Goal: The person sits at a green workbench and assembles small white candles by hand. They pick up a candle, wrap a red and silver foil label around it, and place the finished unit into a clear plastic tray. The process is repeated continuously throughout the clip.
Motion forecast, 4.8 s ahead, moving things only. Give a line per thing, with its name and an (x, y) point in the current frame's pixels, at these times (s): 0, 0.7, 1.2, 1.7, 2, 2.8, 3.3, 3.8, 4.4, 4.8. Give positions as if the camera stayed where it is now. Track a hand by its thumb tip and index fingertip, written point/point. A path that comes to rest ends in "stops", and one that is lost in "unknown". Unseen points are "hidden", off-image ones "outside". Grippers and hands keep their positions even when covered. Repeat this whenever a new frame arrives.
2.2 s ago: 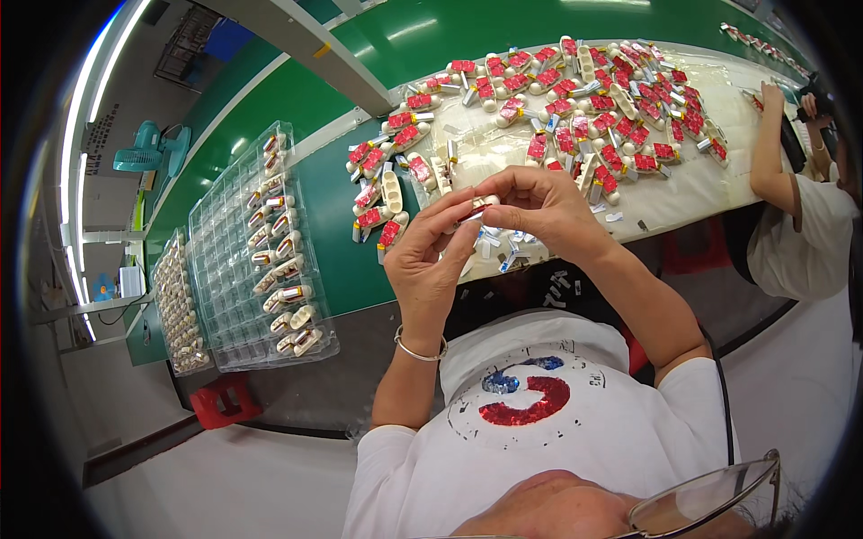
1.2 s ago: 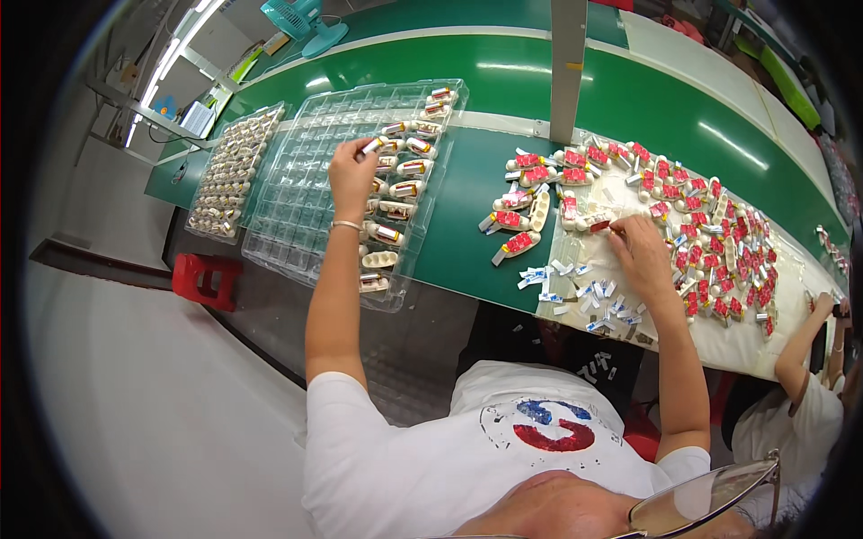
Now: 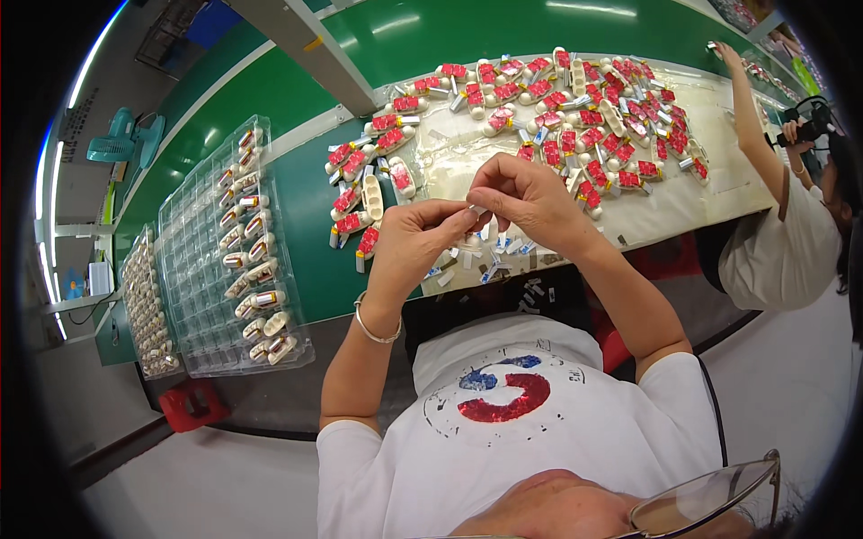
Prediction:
small white candle with red and silver foil label: (473, 216) (462, 230) (463, 232) (459, 235) (453, 238) (455, 246) (441, 228) (434, 240) (439, 232) (438, 241)
left hand: (470, 214)/(474, 207) (452, 216)/(461, 217) (450, 217)/(459, 216) (449, 219)/(457, 218) (436, 222)/(450, 217) (446, 232)/(461, 232) (450, 249)/(434, 207) (440, 252)/(432, 214) (426, 245)/(424, 222) (436, 259)/(429, 233)
right hand: (475, 197)/(477, 195) (477, 227)/(475, 216) (477, 225)/(477, 218) (484, 199)/(485, 196) (486, 222)/(473, 210) (470, 228)/(460, 212) (473, 229)/(462, 204) (458, 249)/(442, 229) (456, 243)/(442, 204) (457, 249)/(442, 216)

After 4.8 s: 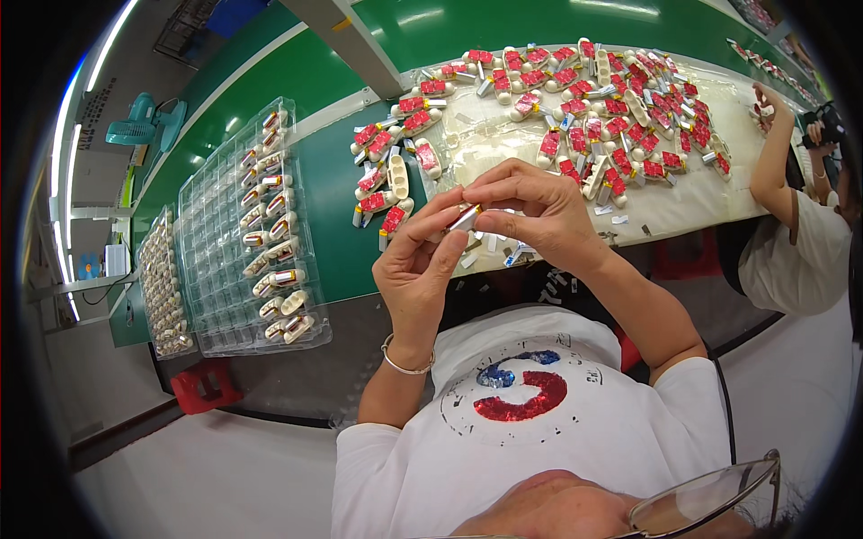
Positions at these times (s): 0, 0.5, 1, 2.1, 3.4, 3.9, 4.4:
small white candle with red and silver foil label: (462, 218) (428, 209) (437, 208) (227, 230) hidden hidden hidden
small white candle with red and silver foil label: (427, 158) (427, 158) (427, 158) (427, 158) hidden (427, 226) (469, 234)
left hand: (460, 236)/(454, 210) (413, 221)/(417, 198) (421, 218)/(425, 197) (225, 234)/(222, 226) (446, 214)/(425, 181) (452, 220)/(439, 209) (458, 210)/(466, 212)
right hand: (482, 227)/(468, 194) (458, 229)/(445, 202) (450, 224)/(450, 200) (478, 160)/(450, 156) (468, 185)/(438, 174) (451, 203)/(439, 194) (500, 211)/(469, 197)

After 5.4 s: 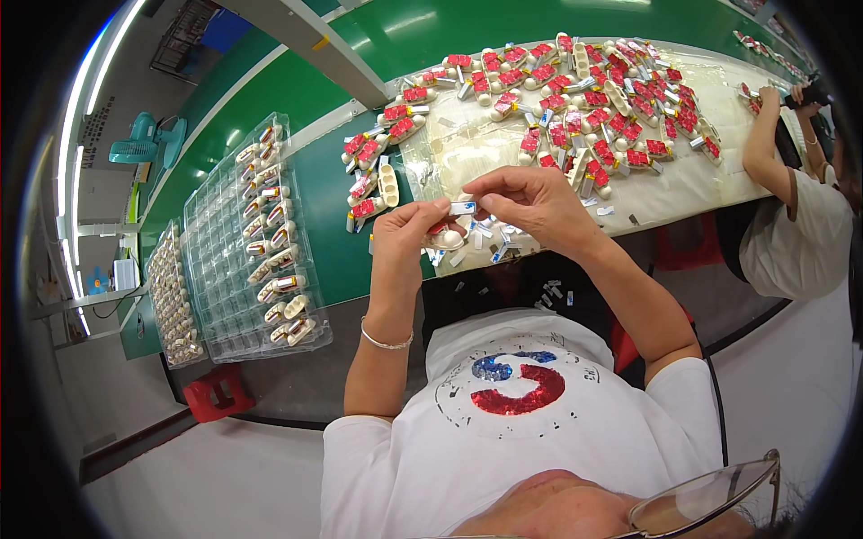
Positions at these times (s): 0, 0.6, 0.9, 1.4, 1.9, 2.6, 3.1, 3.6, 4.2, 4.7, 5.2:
small white candle with red and silver foil label: (448, 230) (444, 234) (448, 235) (452, 232) (457, 222) (458, 229) (458, 229) (447, 240) (463, 215) (465, 213) (465, 206)
left hand: (444, 203)/(456, 211) (447, 203)/(457, 212) (449, 203)/(458, 212) (454, 199)/(463, 211) (450, 193)/(460, 198) (451, 198)/(462, 203) (455, 199)/(465, 206) (440, 207)/(457, 212) (462, 216)/(454, 182) (453, 220)/(456, 193) (474, 235)/(448, 182)
right hand: (487, 201)/(469, 192) (494, 218)/(497, 214) (490, 217)/(490, 209) (495, 216)/(499, 210) (485, 205)/(471, 193) (489, 211)/(472, 199) (487, 213)/(478, 201) (509, 200)/(497, 193) (491, 195)/(480, 174) (487, 212)/(467, 188) (495, 191)/(484, 170)

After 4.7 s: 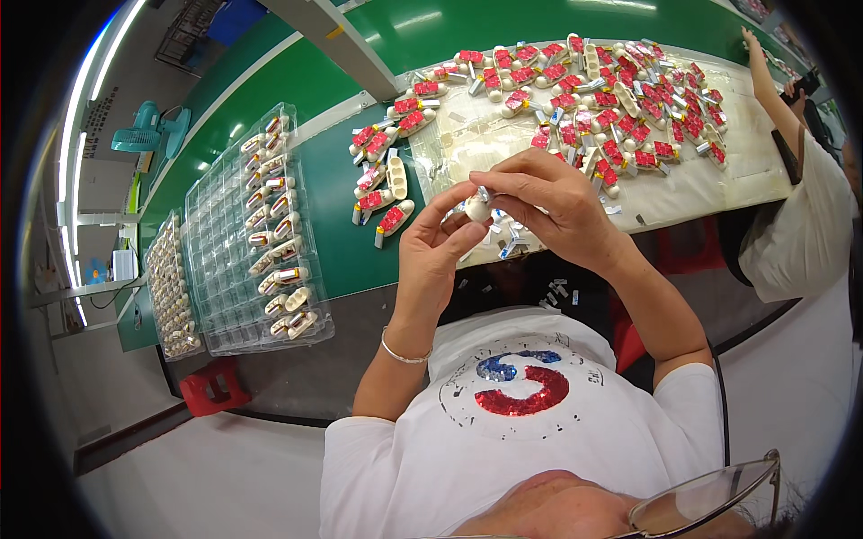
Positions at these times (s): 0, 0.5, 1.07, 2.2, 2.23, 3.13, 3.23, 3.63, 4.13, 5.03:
small white candle with red and silver foil label: (477, 206) (478, 199) (460, 203) (471, 202) (471, 202) (460, 216) (418, 215) (232, 222) hidden hidden
pile of white candles with red labels: (616, 105) (616, 105) (616, 105) (616, 105) (616, 105) (616, 105) (616, 105) (616, 105) (616, 105) (576, 128)
left hand: (464, 214)/(467, 187) (486, 229)/(460, 175) (457, 217)/(450, 184) (448, 201)/(450, 188) (449, 202)/(451, 188) (462, 234)/(453, 203) (421, 230)/(410, 202) (232, 231)/(227, 220) (229, 207)/(225, 189) (542, 277)/(535, 210)
right hand: (500, 206)/(482, 181) (509, 184)/(499, 164) (499, 209)/(482, 183) (499, 207)/(486, 184) (495, 209)/(482, 186) (479, 210)/(469, 187) (478, 213)/(467, 192) (607, 157)/(595, 145) (693, 175)/(708, 151) (577, 190)/(584, 129)

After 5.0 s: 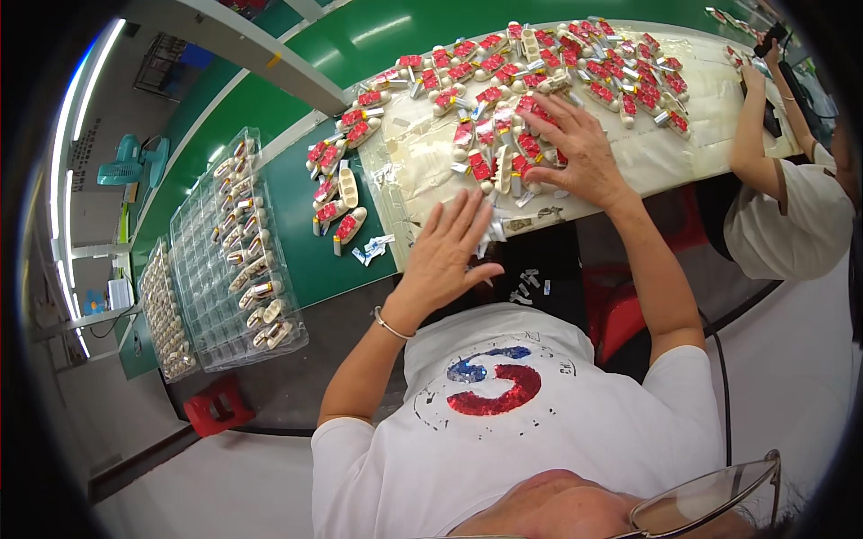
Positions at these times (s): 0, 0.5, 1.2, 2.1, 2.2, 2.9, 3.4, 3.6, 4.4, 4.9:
small white candle with red and silver foil label: hidden hidden hidden (568, 143) (569, 139) (485, 189) (442, 241) (431, 255) (430, 264) (414, 264)
pile of white candles with red labels: (526, 115) (434, 125) (452, 111) (436, 123) (438, 123) (418, 139) stops
left hand: (500, 267)/(485, 201) (412, 202)/(368, 169) (453, 180)/(417, 140) (482, 185)/(495, 159) (476, 188)/(487, 159) (500, 202)/(492, 166) (438, 225)/(445, 212) (428, 221)/(438, 224) (433, 227)/(439, 229) (410, 227)/(422, 232)
right hand: (527, 176)/(526, 113) (429, 167)/(421, 131) (544, 156)/(544, 117) (589, 151)/(571, 125) (587, 148)/(576, 125) (507, 178)/(501, 179) (453, 207)/(439, 197) (458, 211)/(434, 205) (461, 226)/(441, 215) (471, 193)/(460, 198)

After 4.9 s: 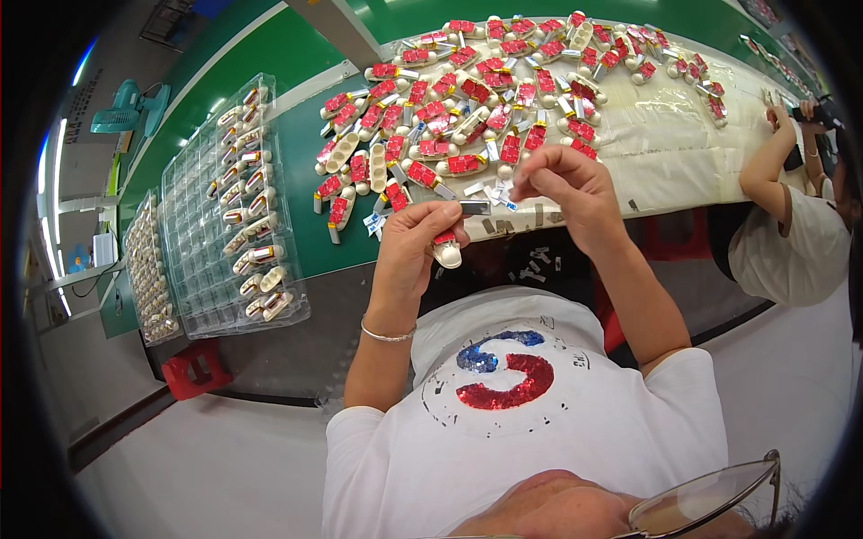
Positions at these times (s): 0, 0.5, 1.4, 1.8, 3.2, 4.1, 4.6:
small white candle with red and silver foil label: (446, 247) (456, 240) (459, 242) (458, 240) (440, 219) (434, 208) (436, 206)
left hand: (448, 206)/(458, 214) (454, 206)/(458, 201) (452, 209)/(458, 202) (445, 205)/(457, 197) (459, 230)/(442, 189) (428, 212)/(429, 192) (447, 220)/(435, 192)
right hand: (526, 182)/(512, 185) (489, 205)/(479, 197) (484, 209)/(461, 184) (476, 214)/(464, 180) (477, 220)/(458, 202) (457, 215)/(450, 184) (462, 209)/(450, 179)

